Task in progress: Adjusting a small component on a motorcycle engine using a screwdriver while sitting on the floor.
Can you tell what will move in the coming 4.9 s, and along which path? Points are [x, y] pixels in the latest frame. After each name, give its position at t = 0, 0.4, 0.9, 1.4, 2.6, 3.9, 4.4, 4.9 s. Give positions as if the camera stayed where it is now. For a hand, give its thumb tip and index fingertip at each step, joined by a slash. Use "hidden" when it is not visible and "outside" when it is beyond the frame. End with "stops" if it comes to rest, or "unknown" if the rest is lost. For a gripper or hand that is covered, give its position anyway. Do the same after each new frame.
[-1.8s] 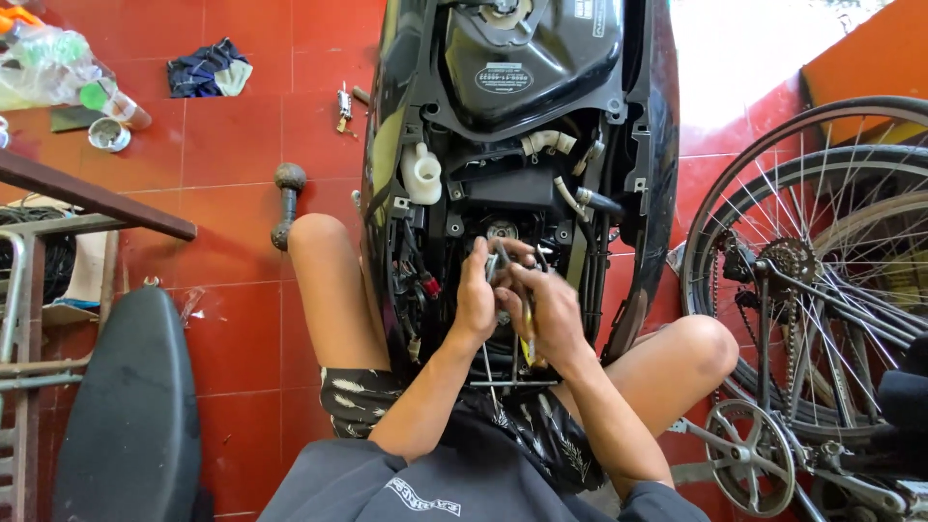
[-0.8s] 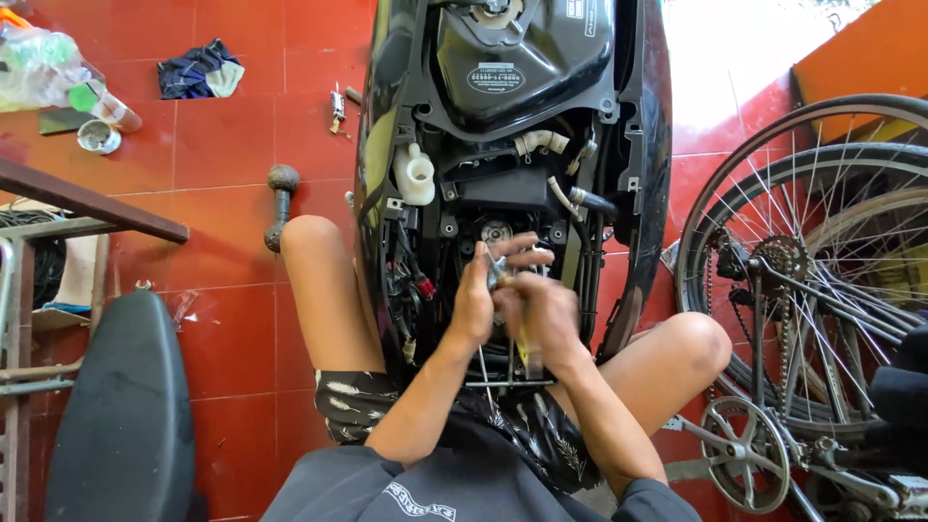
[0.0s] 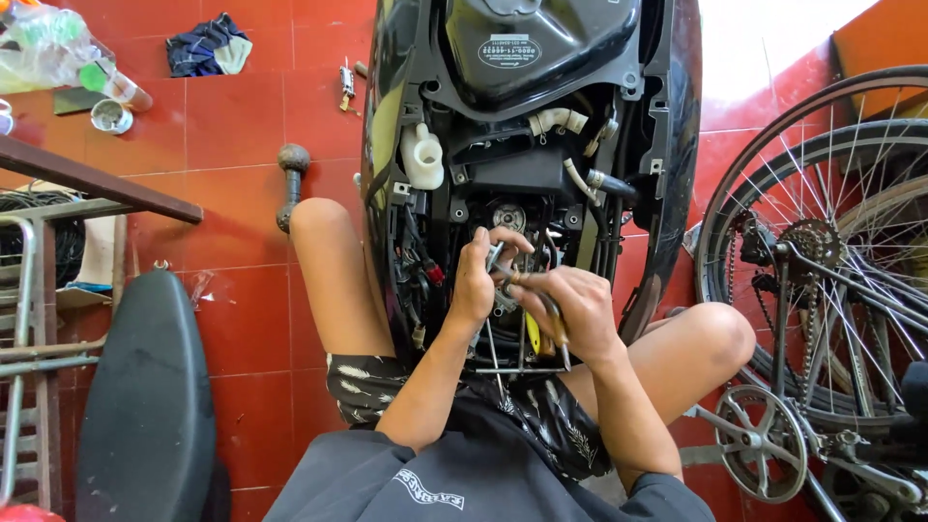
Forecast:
slim hand tool with yellow-brown handle: [545, 302] [553, 294] [571, 297] [537, 293] [527, 301] [559, 302] [528, 295] [522, 298]
left hand: [484, 228]/[529, 247] [482, 230]/[528, 255] [502, 239]/[538, 254] [472, 224]/[510, 251] [455, 226]/[511, 252] [481, 236]/[506, 272] [462, 225]/[514, 262] [461, 227]/[517, 260]
right hand: [519, 288]/[521, 281] [524, 277]/[532, 269] [547, 270]/[554, 281] [509, 289]/[520, 268] [501, 306]/[503, 269] [530, 285]/[540, 291] [510, 299]/[521, 262] [520, 275]/[519, 268]

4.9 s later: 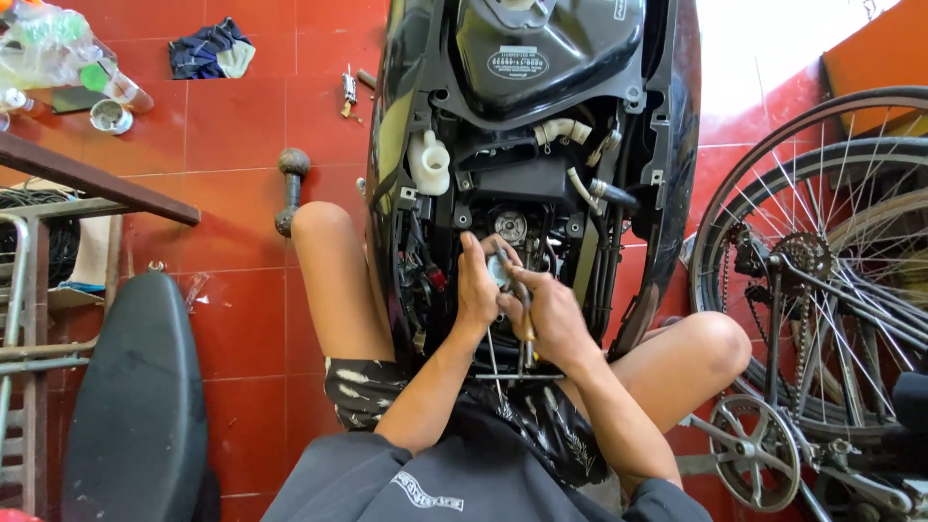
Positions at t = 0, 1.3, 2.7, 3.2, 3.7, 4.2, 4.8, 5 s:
small silver metal cap: [497, 268] [498, 264] [540, 160] [557, 188] [539, 190] [538, 193] [532, 211] [526, 208]
slim hand tool with yellow-brown handle: [523, 304] [529, 300] [648, 220] [647, 270] [646, 259] [613, 245] [609, 255] [606, 254]
left hand: [466, 232]/[520, 266] [468, 236]/[522, 266] [505, 155]/[556, 142] [533, 205]/[583, 169] [514, 187]/[566, 159] [505, 182]/[560, 165] [507, 184]/[561, 201] [501, 176]/[552, 198]
right hand: [522, 281]/[520, 275] [509, 294]/[518, 271] [622, 218]/[637, 186] [605, 241]/[628, 224] [597, 236]/[611, 222] [581, 240]/[595, 223] [591, 251]/[598, 237] [585, 256]/[590, 241]

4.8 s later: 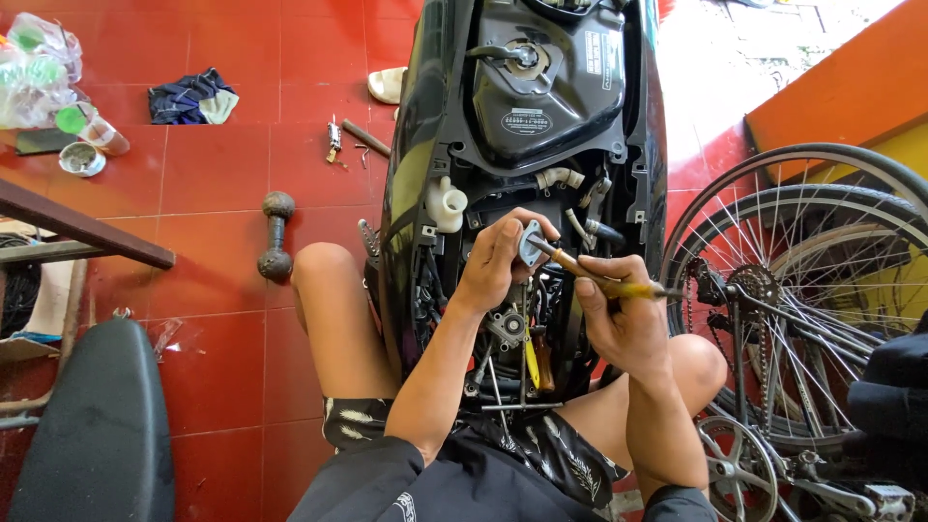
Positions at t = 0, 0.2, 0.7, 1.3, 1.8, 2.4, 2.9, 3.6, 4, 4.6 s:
small silver metal cap: [531, 244] [523, 242] [524, 258] [525, 253] [512, 256] [498, 278] [501, 266] [501, 270] stops
slim hand tool with yellow-brown handle: [597, 281] [594, 281] [594, 287] [601, 277] [559, 298] [539, 312] [539, 302] [564, 288] [552, 296] [572, 295]
left hand: [508, 220]/[554, 235] [501, 213]/[544, 232] [510, 232]/[546, 249] [504, 238]/[542, 242] [490, 242]/[530, 249] [486, 248]/[525, 274] [489, 241]/[525, 265] [492, 240]/[529, 262] [497, 244]/[529, 263] [501, 243]/[536, 264]
right hand: [582, 278]/[586, 266] [576, 283]/[579, 270] [582, 290]/[581, 276] [584, 280]/[590, 254] [545, 300]/[538, 277] [528, 304]/[523, 282] [532, 289]/[528, 277] [544, 288]/[535, 280] [541, 293]/[537, 282] [551, 296]/[545, 288]

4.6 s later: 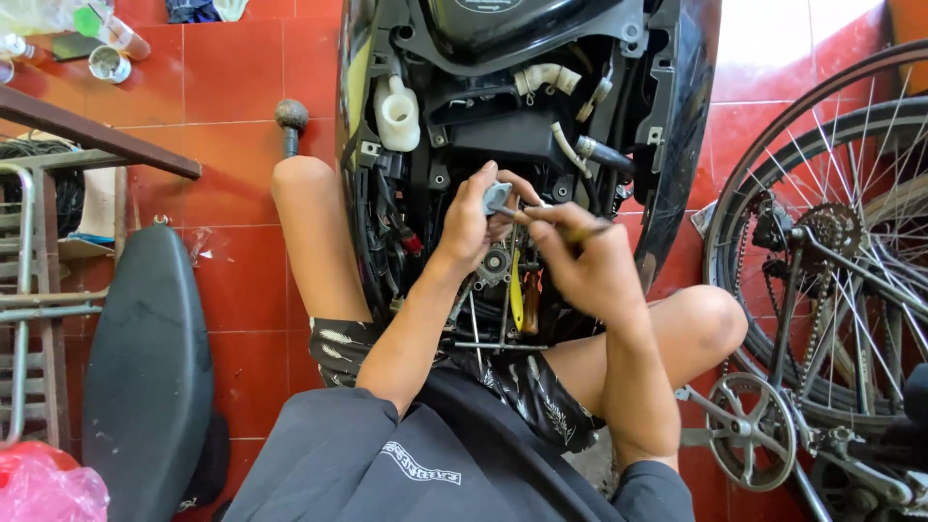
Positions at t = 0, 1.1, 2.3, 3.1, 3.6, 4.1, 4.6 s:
slim hand tool with yellow-brown handle: [558, 228] [569, 225] [534, 255] [551, 243] [548, 242] [543, 246] [542, 247]
left hand: [489, 161]/[533, 188] [490, 167]/[543, 179] [463, 171]/[514, 185] [480, 174]/[527, 200] stops
right hand: [533, 228]/[526, 219] [539, 216]/[539, 202] [512, 225]/[510, 227] [524, 223]/[523, 216] [522, 223]/[522, 216] [517, 222]/[518, 219] [513, 225]/[514, 222]

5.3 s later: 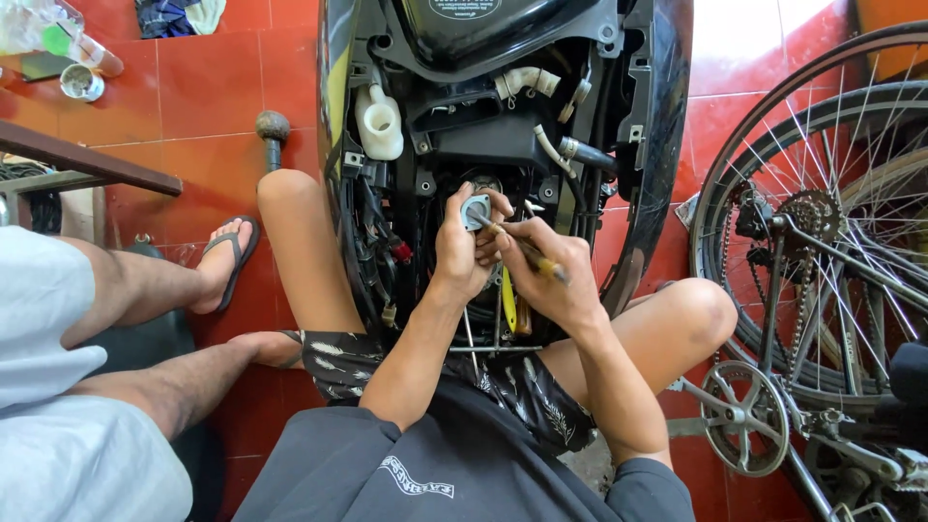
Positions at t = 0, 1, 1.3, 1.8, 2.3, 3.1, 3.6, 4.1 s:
slim hand tool with yellow-brown handle: [531, 252] [529, 252] [528, 252] [532, 252] [546, 255] [565, 247] [515, 267] [522, 268]
left hand: [465, 185]/[509, 209] [461, 184]/[507, 208] [459, 183]/[505, 205] [456, 185]/[503, 210] [457, 194]/[508, 204] [501, 201]/[482, 197] [501, 201]/[486, 205] [508, 209]/[495, 211]
right hand: [499, 235]/[501, 232] [500, 233]/[502, 232] [499, 233]/[500, 233] [504, 246]/[505, 243] [521, 245]/[520, 235] [543, 246]/[538, 224] [510, 249]/[503, 229] [507, 247]/[505, 227]

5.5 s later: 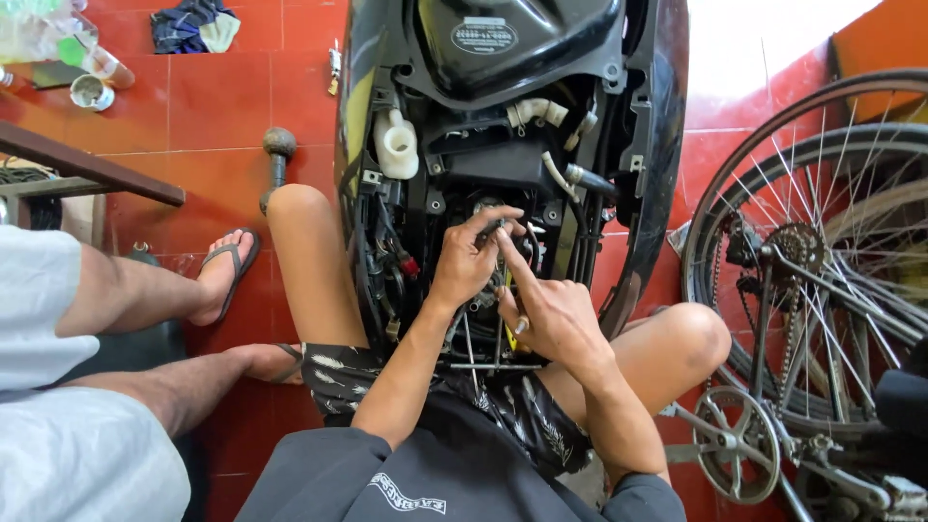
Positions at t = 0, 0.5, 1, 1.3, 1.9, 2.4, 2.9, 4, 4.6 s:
slim hand tool with yellow-brown handle: [512, 304] [535, 298] [527, 298] [526, 289] [517, 289] [530, 290] [537, 288] [528, 294] [543, 296]
left hand: [507, 224]/[523, 213] [498, 220]/[513, 215] [482, 216]/[509, 217] [478, 214]/[505, 216] [485, 220]/[517, 222] [477, 212]/[503, 216] [488, 218]/[512, 231] [476, 218]/[495, 223] [479, 224]/[498, 227]
right hand: [512, 295]/[505, 234] [517, 283]/[519, 234] [519, 265]/[522, 264] [526, 264]/[530, 260] [502, 259]/[503, 242] [514, 266]/[517, 257] [510, 261]/[517, 264] [502, 266]/[505, 266] [513, 266]/[516, 264]

